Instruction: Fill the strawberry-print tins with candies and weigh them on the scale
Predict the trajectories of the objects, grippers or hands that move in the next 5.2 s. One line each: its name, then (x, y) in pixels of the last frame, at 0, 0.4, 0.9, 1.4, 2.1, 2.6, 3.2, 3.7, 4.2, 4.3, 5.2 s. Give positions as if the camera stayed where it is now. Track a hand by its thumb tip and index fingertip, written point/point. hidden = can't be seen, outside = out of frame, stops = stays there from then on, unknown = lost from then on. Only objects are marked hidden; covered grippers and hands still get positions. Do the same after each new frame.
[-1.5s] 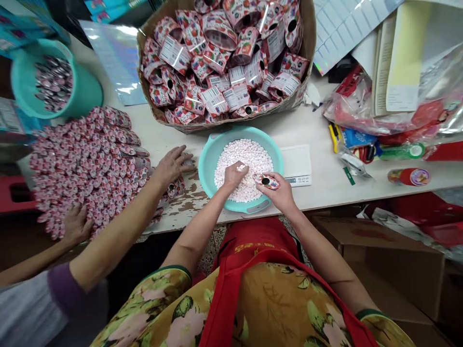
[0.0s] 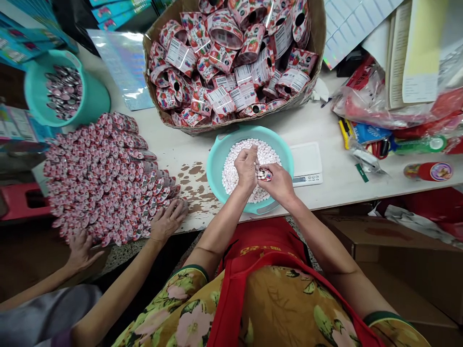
strawberry-print tin: (264, 173) (266, 173) (308, 158) (310, 150) (310, 150) (310, 150) (310, 150) (310, 150) (310, 150) (310, 150) (316, 155)
strawberry-print tin: hidden hidden hidden (303, 58) (272, 176) (255, 174) (260, 172) (264, 171) (265, 176) (271, 181) (357, 181)
left hand: (257, 144)/(254, 161) (236, 138)/(246, 158) (253, 163)/(249, 167) (274, 175)/(270, 170) (237, 156)/(239, 163) (240, 145)/(241, 161) (247, 142)/(248, 158) (254, 139)/(255, 157) (235, 148)/(235, 157) (248, 159)/(245, 162) (314, 158)/(314, 152)
right hand: (260, 180)/(259, 170) (259, 180)/(259, 168) (298, 160)/(304, 149) (287, 59)/(292, 74) (266, 181)/(266, 168) (251, 180)/(253, 173) (255, 178)/(256, 168) (258, 177)/(258, 167) (258, 183)/(256, 170) (264, 186)/(263, 173) (350, 183)/(355, 174)

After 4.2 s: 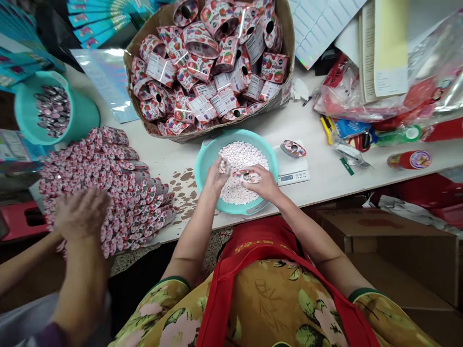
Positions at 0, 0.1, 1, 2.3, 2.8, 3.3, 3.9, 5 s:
strawberry-print tin: (293, 148) (293, 148) (297, 152) (291, 152) (169, 170) (171, 174) stops
strawberry-print tin: (250, 176) (256, 181) (340, 174) (331, 175) (291, 153) stops
strawberry-print tin: (241, 75) (241, 75) (241, 75) (241, 75) (241, 75) (253, 79) (260, 171) (245, 174)
left hand: (221, 152)/(222, 160) (235, 161)/(232, 165) (298, 155)/(297, 149) (291, 153)/(291, 155) (174, 173)/(172, 178) (228, 161)/(229, 162) (241, 167)/(237, 174) (233, 147)/(233, 160)
right hand: (243, 184)/(241, 172) (249, 187)/(247, 174) (333, 177)/(338, 168) (324, 177)/(330, 168) (280, 117)/(290, 100) (254, 83)/(258, 75) (254, 177)/(255, 165) (242, 180)/(242, 171)

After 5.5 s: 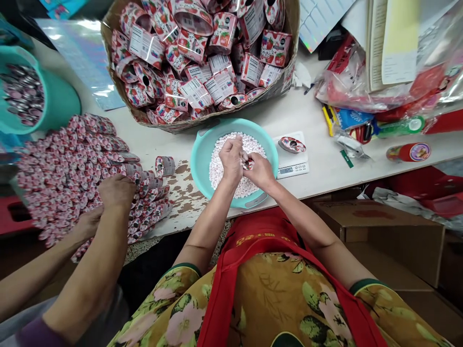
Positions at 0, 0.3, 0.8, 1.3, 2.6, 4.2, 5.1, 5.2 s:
strawberry-print tin: (292, 145) (292, 145) (292, 145) (294, 145) (296, 146) (293, 147) (174, 173) (176, 174)
strawberry-print tin: (247, 162) (249, 163) (250, 166) (334, 177) (341, 178) (335, 176) (286, 142) (286, 142)
left hand: (238, 131)/(236, 149) (234, 126)/(233, 142) (219, 143)/(222, 151) (299, 149)/(294, 144) (289, 144)/(287, 144) (290, 146)/(291, 145) (180, 173)/(178, 173) (195, 167)/(193, 166)
right hand: (242, 168)/(243, 160) (240, 168)/(242, 157) (243, 174)/(245, 160) (326, 179)/(334, 171) (334, 177)/(343, 171) (330, 176)/(338, 170) (225, 110)/(228, 100) (228, 104)/(230, 96)

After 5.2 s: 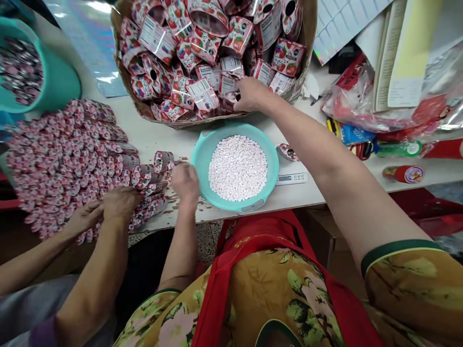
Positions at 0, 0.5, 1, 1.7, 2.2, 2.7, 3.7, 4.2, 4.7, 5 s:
strawberry-print tin: (230, 89) (300, 145) (250, 179) (246, 172) (248, 171) (251, 168) (315, 186) (325, 184) (331, 187) (326, 187)
left hand: (195, 167)/(193, 165) (261, 171)/(254, 168) (233, 161)/(231, 163) (229, 148)/(234, 157) (234, 142)/(239, 154) (241, 139)/(242, 157) (293, 156)/(290, 157) (296, 152)/(291, 152) (292, 151)/(282, 154) (284, 157)/(284, 161)
right hand: (235, 108)/(237, 100) (304, 148)/(307, 137) (243, 185)/(244, 175) (241, 180)/(243, 170) (245, 177)/(245, 168) (244, 175)/(245, 166) (309, 189)/(316, 178) (321, 185)/(329, 177) (327, 188)/(337, 181) (321, 187)/(330, 180)

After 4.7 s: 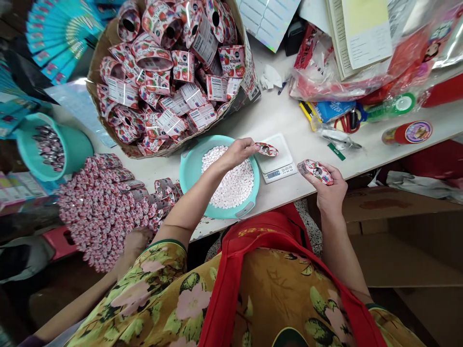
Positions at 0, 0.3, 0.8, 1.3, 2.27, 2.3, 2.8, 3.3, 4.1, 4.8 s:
strawberry-print tin: (265, 149) (269, 152) (159, 180) (174, 175) stops
strawberry-print tin: (316, 172) (312, 173) (273, 149) (273, 149) (275, 152) (275, 152) (171, 196) (172, 210) stops
strawberry-print tin: (216, 88) (216, 88) (216, 88) (216, 88) (216, 88) (216, 88) (216, 88) (209, 83) (241, 140) (226, 180)
left hand: (262, 148)/(253, 153) (262, 155)/(263, 158) (160, 184)/(159, 190) (168, 172)/(170, 182) (272, 156)/(271, 159) (270, 157)/(270, 160) (173, 201)/(173, 205) (182, 199)/(182, 201) (225, 176)/(225, 176) (195, 167)/(201, 171)
right hand: (307, 175)/(319, 165) (301, 176)/(312, 165) (267, 154)/(278, 138) (311, 152)/(320, 146) (307, 147)/(313, 142) (306, 142)/(312, 137) (282, 150)/(285, 142) (195, 81)/(213, 78) (239, 141)/(248, 128) (222, 188)/(221, 180)

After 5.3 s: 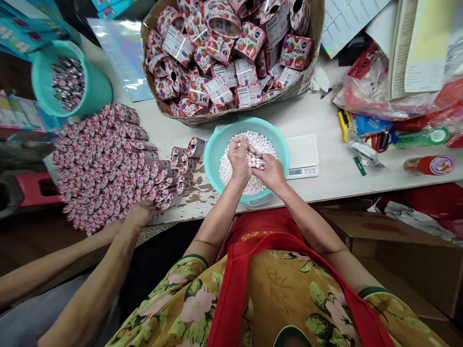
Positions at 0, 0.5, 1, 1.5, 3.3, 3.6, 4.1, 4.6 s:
strawberry-print tin: (257, 162) (260, 163) (260, 160) (258, 156) hidden (306, 145) stops
strawberry-print tin: (295, 51) (295, 51) (295, 51) (295, 51) (287, 121) (257, 166) (249, 161) (251, 160)
right hand: (250, 168)/(253, 160) (253, 168)/(255, 159) (254, 165)/(254, 154) (249, 161)/(249, 148) (279, 129)/(287, 111) (249, 171)/(251, 161) (246, 167)/(247, 158) (247, 165)/(248, 157)

